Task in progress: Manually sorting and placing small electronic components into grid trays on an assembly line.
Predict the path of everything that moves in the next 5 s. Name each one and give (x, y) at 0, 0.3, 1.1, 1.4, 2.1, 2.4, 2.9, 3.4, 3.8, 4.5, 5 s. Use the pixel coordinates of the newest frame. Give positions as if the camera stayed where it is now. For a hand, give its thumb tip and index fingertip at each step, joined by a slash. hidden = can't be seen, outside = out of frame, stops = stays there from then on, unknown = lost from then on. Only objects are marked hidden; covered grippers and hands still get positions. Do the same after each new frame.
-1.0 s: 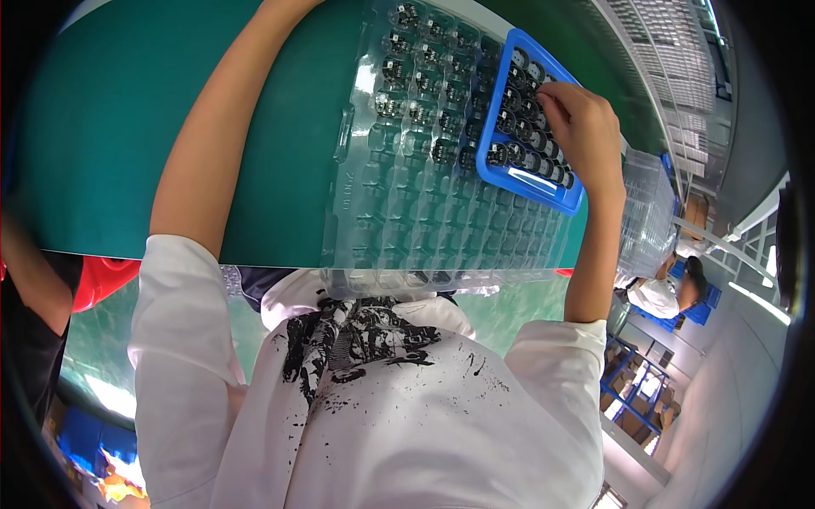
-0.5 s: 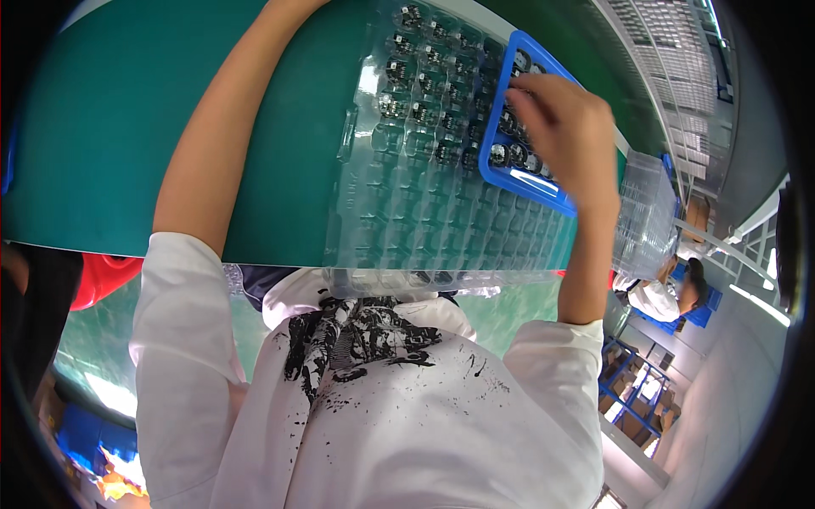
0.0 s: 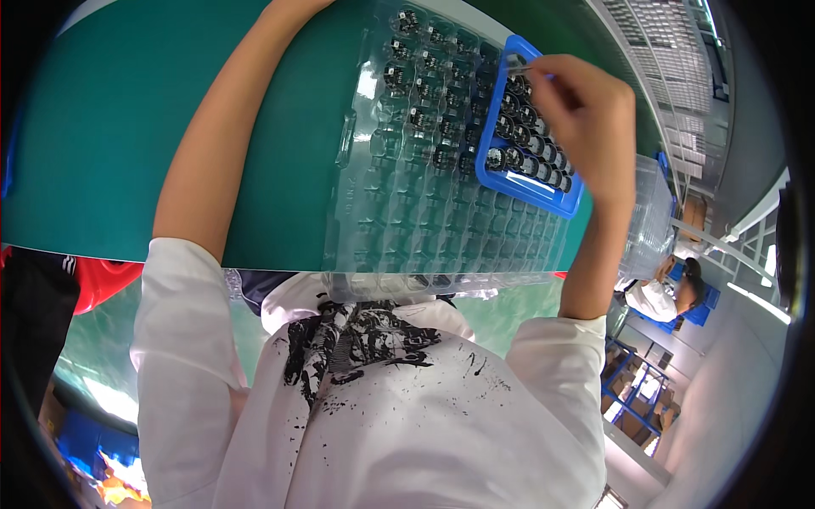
small round black component: (517, 69) (539, 71) (529, 70) (536, 76) stops
small round black component: (393, 76) (393, 76) (393, 76) (393, 76) (514, 42) (552, 81) (542, 86) (537, 86) (536, 86) (529, 86) (529, 89)
right hand: (532, 79)/(532, 66) (549, 76)/(549, 67) (531, 72)/(531, 64) (537, 70)/(538, 59) (529, 54)/(529, 49) (558, 82)/(558, 76) (548, 84)/(548, 78) (545, 83)/(544, 77) (545, 80)/(543, 74) (534, 79)/(537, 71) (519, 68)/(519, 63)

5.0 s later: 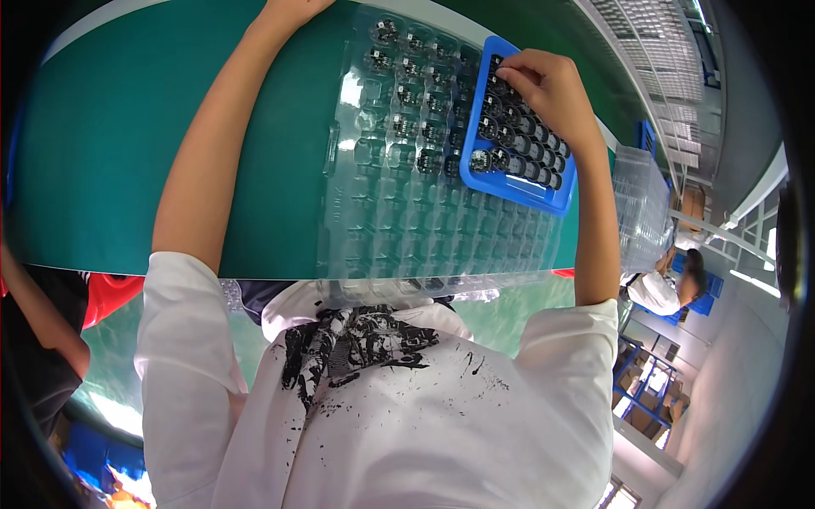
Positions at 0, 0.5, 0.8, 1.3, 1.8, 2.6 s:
small round black component: (404, 126) (406, 125) (542, 77) (542, 92) (543, 95) (536, 91)
right hand: (504, 69)/(505, 65) (407, 150)/(421, 148) (551, 91)/(548, 81) (547, 97)/(548, 90) stops

